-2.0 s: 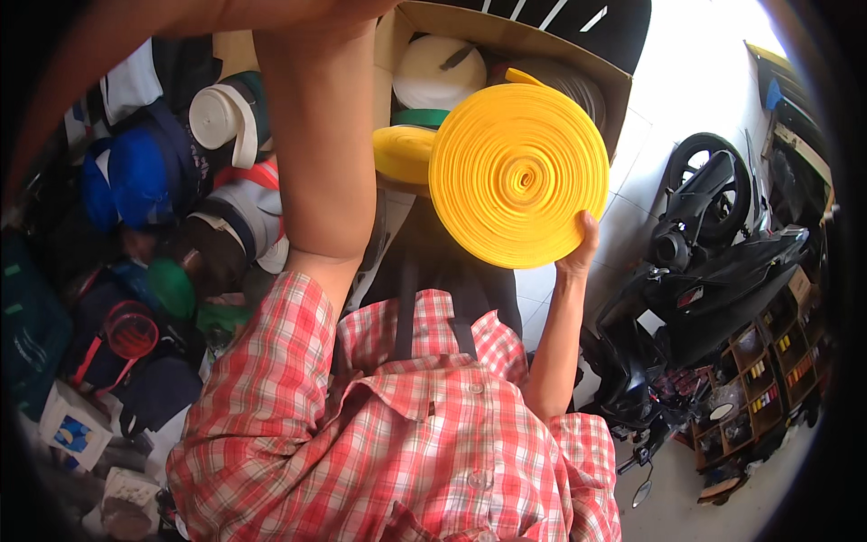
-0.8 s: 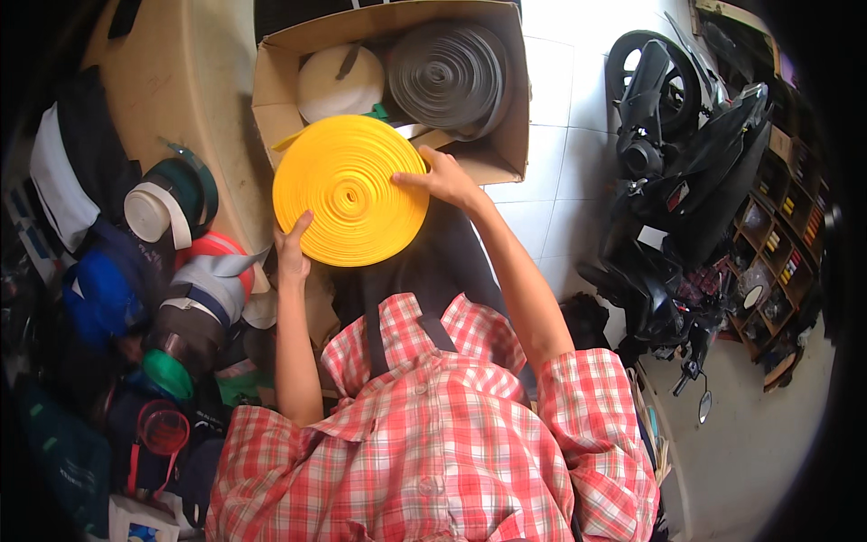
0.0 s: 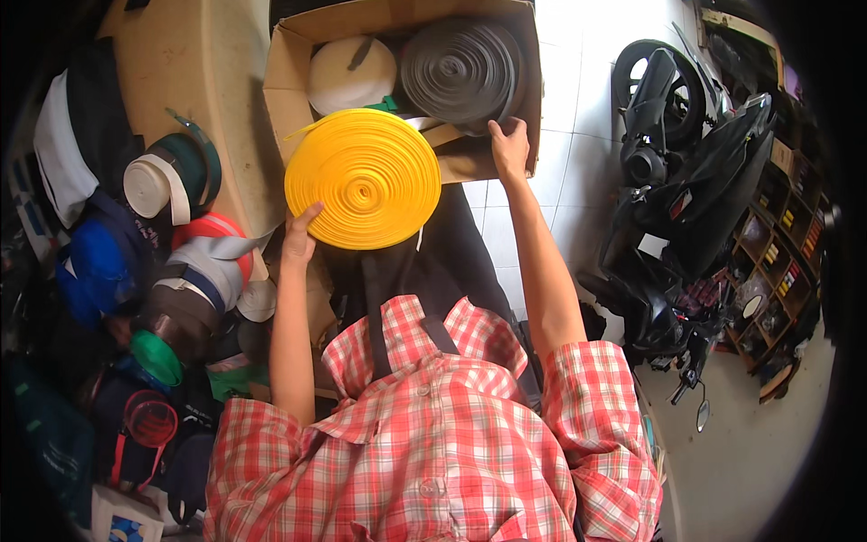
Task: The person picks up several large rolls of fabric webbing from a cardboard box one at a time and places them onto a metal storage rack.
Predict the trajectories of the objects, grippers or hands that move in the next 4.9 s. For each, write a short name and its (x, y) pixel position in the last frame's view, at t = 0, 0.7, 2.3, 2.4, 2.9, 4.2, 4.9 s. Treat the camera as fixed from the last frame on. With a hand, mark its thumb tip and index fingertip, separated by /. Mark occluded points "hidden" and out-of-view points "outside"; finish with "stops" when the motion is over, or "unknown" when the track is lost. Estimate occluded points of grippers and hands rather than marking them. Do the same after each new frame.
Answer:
large yellow webbing roll: (363, 182) (331, 184) (365, 194) (387, 193) (473, 146) (330, 51) (330, 51)
small yellow webbing roll: (317, 164) (317, 164) (317, 164) (317, 164) (325, 165) (339, 150) (329, 105)
grey and tan webbing rolls: (461, 72) (461, 72) hidden hidden hidden (422, 71) (433, 73)
left hand: (319, 202)/(316, 183) (264, 188)/(285, 172) (340, 221)/(307, 195) (363, 208)/(330, 175) (339, 198)/(321, 166) (328, 164)/(317, 139) (308, 121)/(306, 96)
right hand: (493, 118)/(510, 120) (467, 138)/(475, 144) (401, 171)/(393, 136) (424, 178)/(415, 140) (505, 127)/(515, 109) (442, 98)/(449, 77) (458, 140)/(470, 137)

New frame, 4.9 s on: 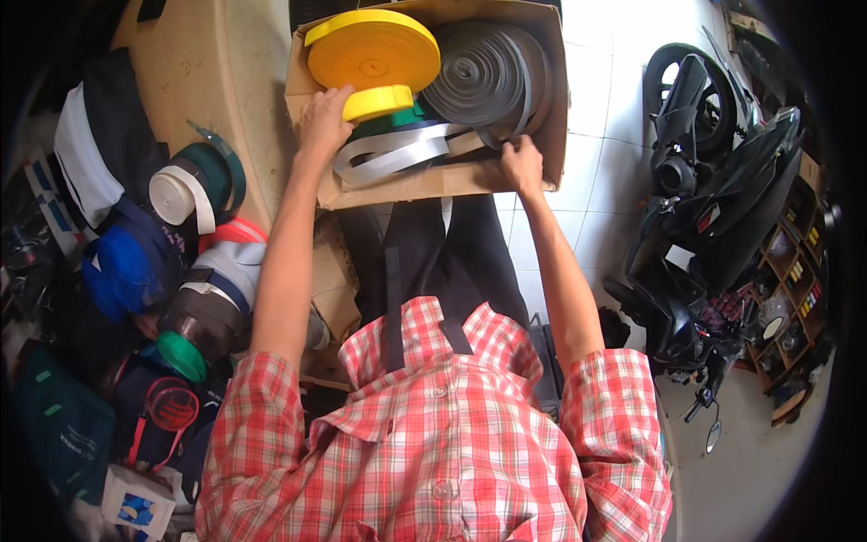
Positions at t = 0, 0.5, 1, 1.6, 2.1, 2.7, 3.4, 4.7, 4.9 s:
small yellow webbing roll: (375, 103) (369, 91) (360, 87) stops
left hand: (353, 119)/(351, 92) (355, 107)/(338, 74) (397, 160)/(387, 153) (393, 167)/(387, 165) (390, 168)/(386, 171) (392, 167)/(388, 173) (400, 168)/(395, 174) (404, 176)/(398, 181) (405, 175)/(398, 176)
right hand: (506, 145)/(518, 143) (511, 103)/(530, 93) (513, 108)/(536, 100) (492, 91)/(522, 96) (477, 100)/(498, 87) (512, 123)/(502, 120) (516, 142)/(514, 141) (477, 84)/(505, 76) (473, 108)/(499, 84)

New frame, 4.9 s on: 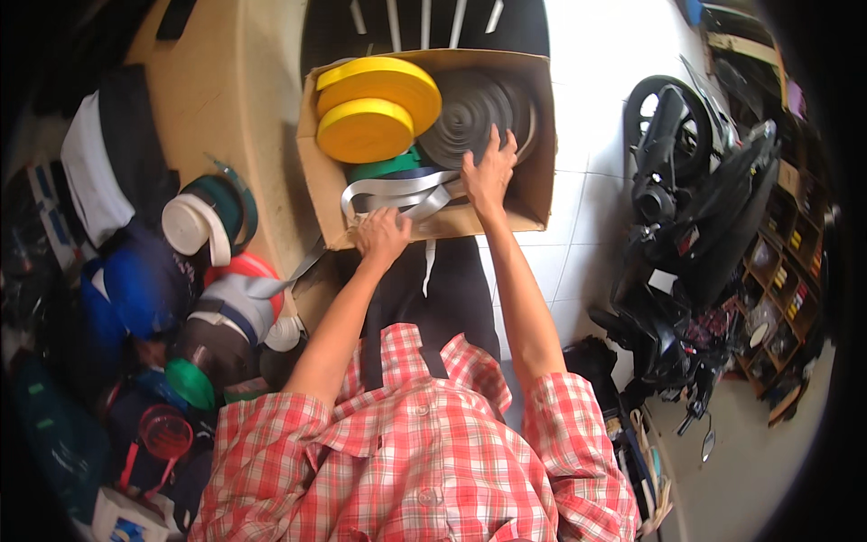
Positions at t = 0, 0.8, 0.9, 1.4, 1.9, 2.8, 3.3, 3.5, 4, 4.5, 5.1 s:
left hand: (403, 216)/(395, 217) (382, 178)/(376, 165) (389, 237)/(387, 232) (377, 459)/(382, 447) (435, 539)/(431, 534) outside outside outside outside outside outside
right hand: (467, 154)/(491, 131) (454, 225)/(451, 213) (462, 218)/(454, 210) (357, 378)/(324, 371) (388, 524)/(384, 522) outside outside outside outside outside outside

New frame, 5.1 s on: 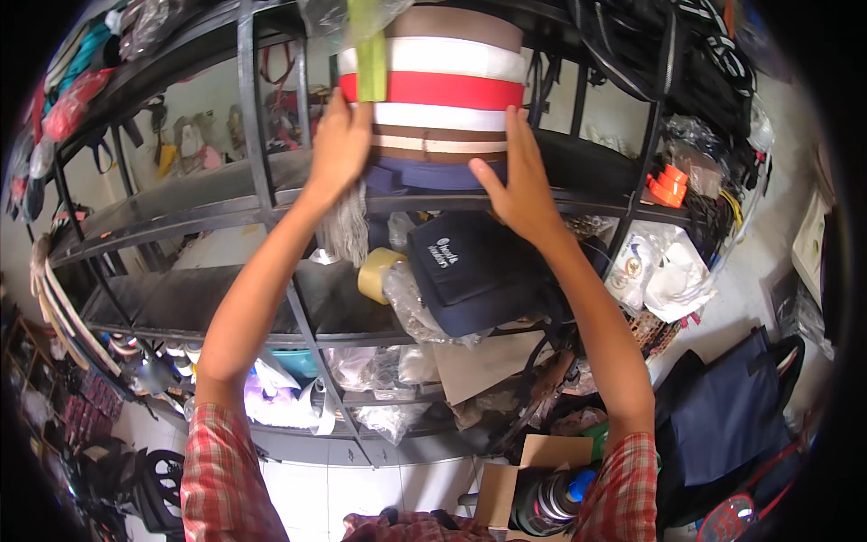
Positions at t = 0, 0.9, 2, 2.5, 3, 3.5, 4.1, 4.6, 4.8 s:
left hand: (364, 96)/(343, 91) (350, 22)/(350, 40) (350, 45)/(348, 44) (349, 52)/(332, 51) (339, 71)/(357, 85) (331, 65)/(365, 82) (351, 78)/(365, 88) (375, 103)/(341, 100) (396, 114)/(347, 97)
right hand: (475, 163)/(514, 110) (527, 39)/(525, 42) (507, 44)/(521, 47) (537, 80)/(520, 78) (531, 90)/(521, 96) (539, 96)/(523, 114) (523, 104)/(527, 103) (511, 170)/(527, 156) (492, 180)/(528, 153)

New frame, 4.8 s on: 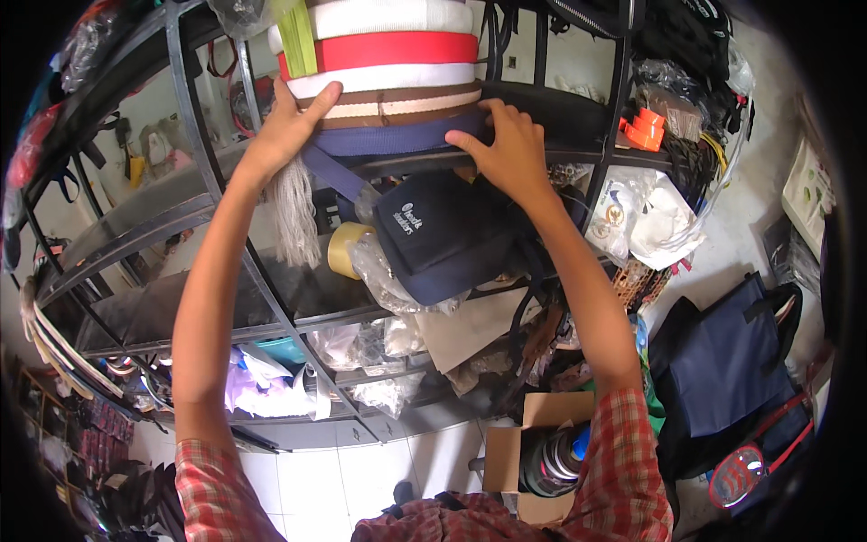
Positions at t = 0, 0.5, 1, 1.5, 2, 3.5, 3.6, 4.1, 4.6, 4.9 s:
stack of brown, white, red and navy webbing rolls: (381, 62) (378, 62) (371, 66) (390, 85) hidden hidden hidden hidden hidden hidden
left hand: (338, 86)/(292, 78) (388, 145)/(318, 66) (386, 155)/(370, 88) (383, 257)/(387, 219) (481, 497)/(460, 509) unknown
right hand: (449, 138)/(485, 107) (418, 147)/(420, 76) (425, 150)/(423, 87) (475, 248)/(490, 205) outside unknown

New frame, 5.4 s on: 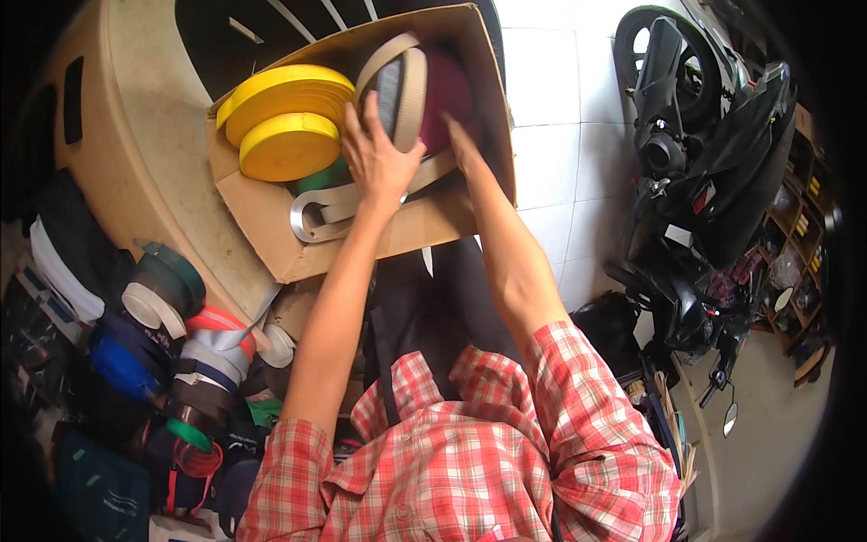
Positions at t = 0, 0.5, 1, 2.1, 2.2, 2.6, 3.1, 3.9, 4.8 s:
grey and tan webbing rolls: (394, 95) (387, 88) (380, 96) (358, 148) (358, 148) (358, 148) hidden hidden hidden
magenta webbing roll: (444, 98) (437, 104) (498, 158) (485, 269) (486, 280) (529, 410) (420, 461) outside outside
left hand: (413, 138)/(372, 94) (403, 136)/(358, 106) (404, 130)/(355, 102) (435, 240)/(437, 203) (439, 270)/(437, 203) (388, 370)/(364, 288) (242, 409)/(265, 318) (167, 517)/(135, 456) outside
right hand: (441, 107)/(450, 112) (432, 110)/(457, 108) (518, 184)/(550, 175) (527, 274)/(553, 247) (539, 286)/(563, 256) (567, 413)/(605, 378) outside/(603, 484) unknown

